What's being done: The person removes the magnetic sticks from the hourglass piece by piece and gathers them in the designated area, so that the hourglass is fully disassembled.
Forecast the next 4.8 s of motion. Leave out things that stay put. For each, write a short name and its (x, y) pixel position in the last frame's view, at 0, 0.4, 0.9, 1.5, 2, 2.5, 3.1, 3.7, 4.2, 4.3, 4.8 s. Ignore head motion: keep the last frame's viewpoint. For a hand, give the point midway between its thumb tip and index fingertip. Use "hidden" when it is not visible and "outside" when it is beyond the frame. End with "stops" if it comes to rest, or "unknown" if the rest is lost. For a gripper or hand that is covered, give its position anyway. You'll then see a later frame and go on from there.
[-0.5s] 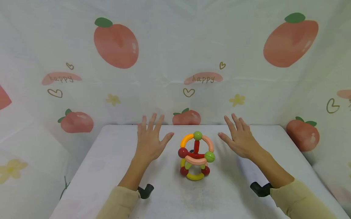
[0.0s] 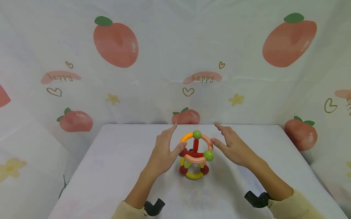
pink curved magnetic stick: (208, 141) (207, 139) (208, 140) (212, 139) (219, 138) (220, 141) (224, 137) (224, 140) (250, 158) stops
left hand: (180, 134) (184, 145) stops
right hand: (212, 133) (206, 142) (202, 141) (203, 138) (210, 139) (211, 150) (214, 140) (223, 137) (248, 155) (250, 157) (213, 149)

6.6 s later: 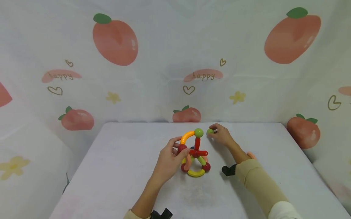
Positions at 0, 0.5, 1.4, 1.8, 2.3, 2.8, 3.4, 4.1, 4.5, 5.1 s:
pink curved magnetic stick: (189, 162) (189, 162) (190, 160) (212, 162) (267, 159) (264, 161) stops
green magnetic ball: (199, 133) (199, 133) (199, 133) (199, 133) (199, 133) (199, 133) (198, 133) (198, 134) (205, 130) (199, 135)
orange curved magnetic stick: (186, 136) (186, 136) (186, 136) (186, 136) (186, 136) (186, 136) (186, 136) (187, 137) (194, 133) (189, 140)
red magnetic ball: (182, 148) (182, 148) (182, 148) (182, 148) (182, 148) (182, 148) (182, 150) (181, 150) (180, 150) (211, 214)
red straight magnetic stick: (192, 153) (192, 153) (192, 153) (192, 153) (192, 153) (192, 153) (192, 153) (192, 153) (189, 154) (212, 198)
right hand: (208, 132) (214, 128) (186, 165) (209, 162) (267, 154) (258, 153) (192, 135) (195, 131) (202, 128) (196, 132)

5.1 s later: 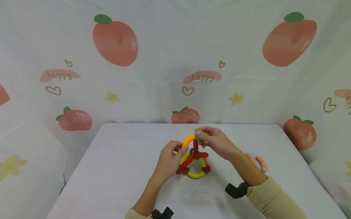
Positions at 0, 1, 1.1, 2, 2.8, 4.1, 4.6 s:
green magnetic ball: (198, 136) (218, 133) stops
orange curved magnetic stick: (188, 140) (188, 142) (190, 142) (258, 147) (269, 158) (272, 162) (272, 162)
red magnetic ball: (179, 170) (179, 170) (179, 170) (179, 170) (234, 207) (230, 177) (229, 145)
red straight magnetic stick: (187, 162) (187, 162) (187, 162) (187, 162) (224, 195) (185, 174) (142, 165)
left hand: (186, 148) (185, 148) (186, 147) (201, 169) (225, 196) (185, 175) (142, 168)
right hand: (195, 133) (216, 127) (214, 125) (260, 149) (269, 164) (224, 178) (227, 146)

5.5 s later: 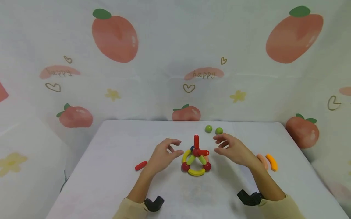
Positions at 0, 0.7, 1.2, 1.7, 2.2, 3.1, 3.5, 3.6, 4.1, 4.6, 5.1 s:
red straight magnetic stick: (196, 142) (195, 141) (169, 137) (143, 153) (143, 155) stops
red straight magnetic stick: (204, 153) (204, 153) (204, 153) (204, 153) (204, 153) (187, 146) (142, 145) (134, 150) (133, 157) stops
left hand: (180, 148) (196, 141) (168, 139) (142, 155) (185, 146) (180, 140) (138, 145) (131, 149) (135, 152) (188, 159) (190, 164)
right hand: (214, 145) (193, 154) (193, 155) (194, 155) (194, 155) (192, 155) stops

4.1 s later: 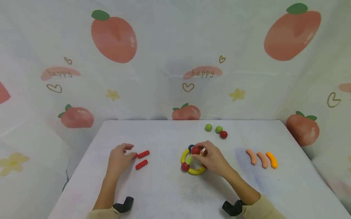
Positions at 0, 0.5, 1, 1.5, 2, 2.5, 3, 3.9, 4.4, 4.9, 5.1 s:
red magnetic ball: (195, 151) (195, 151) (195, 150) (214, 134) (232, 129) stops
lime straight magnetic stick: (189, 160) (189, 160) (189, 160) (189, 160) (189, 160) (189, 160) (189, 160) (190, 158) (182, 160) (171, 151) (158, 150)
left hand: (135, 151) (188, 158) (190, 162) (190, 162) (190, 163) (189, 164) (187, 167) (189, 162) (184, 161) (171, 155) (155, 154)
right hand: (192, 153) (191, 153) (190, 153) (211, 134) (232, 128) (232, 129) (197, 151) (189, 160) (186, 167) stops

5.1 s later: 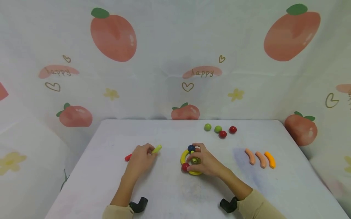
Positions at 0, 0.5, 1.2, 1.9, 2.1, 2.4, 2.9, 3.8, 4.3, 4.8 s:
lime straight magnetic stick: (157, 150) (149, 147) stops
lime straight magnetic stick: (192, 153) (192, 153) (193, 155) (190, 151) (187, 149) (185, 147) (179, 146) (187, 152) (185, 150) (142, 138)
multicolored magnetic hourglass base ring: (194, 162) (194, 162) (194, 162) (196, 161) (196, 161) (196, 162) (195, 161) (200, 166) stops
left hand: (154, 153) (143, 148) (193, 162) (186, 156) (181, 151) (177, 147) (172, 146) (180, 153) (179, 150) (138, 139)
right hand: (185, 167) (192, 160) (197, 154) (199, 163) (200, 163) (200, 163) (199, 163) (191, 155) stops

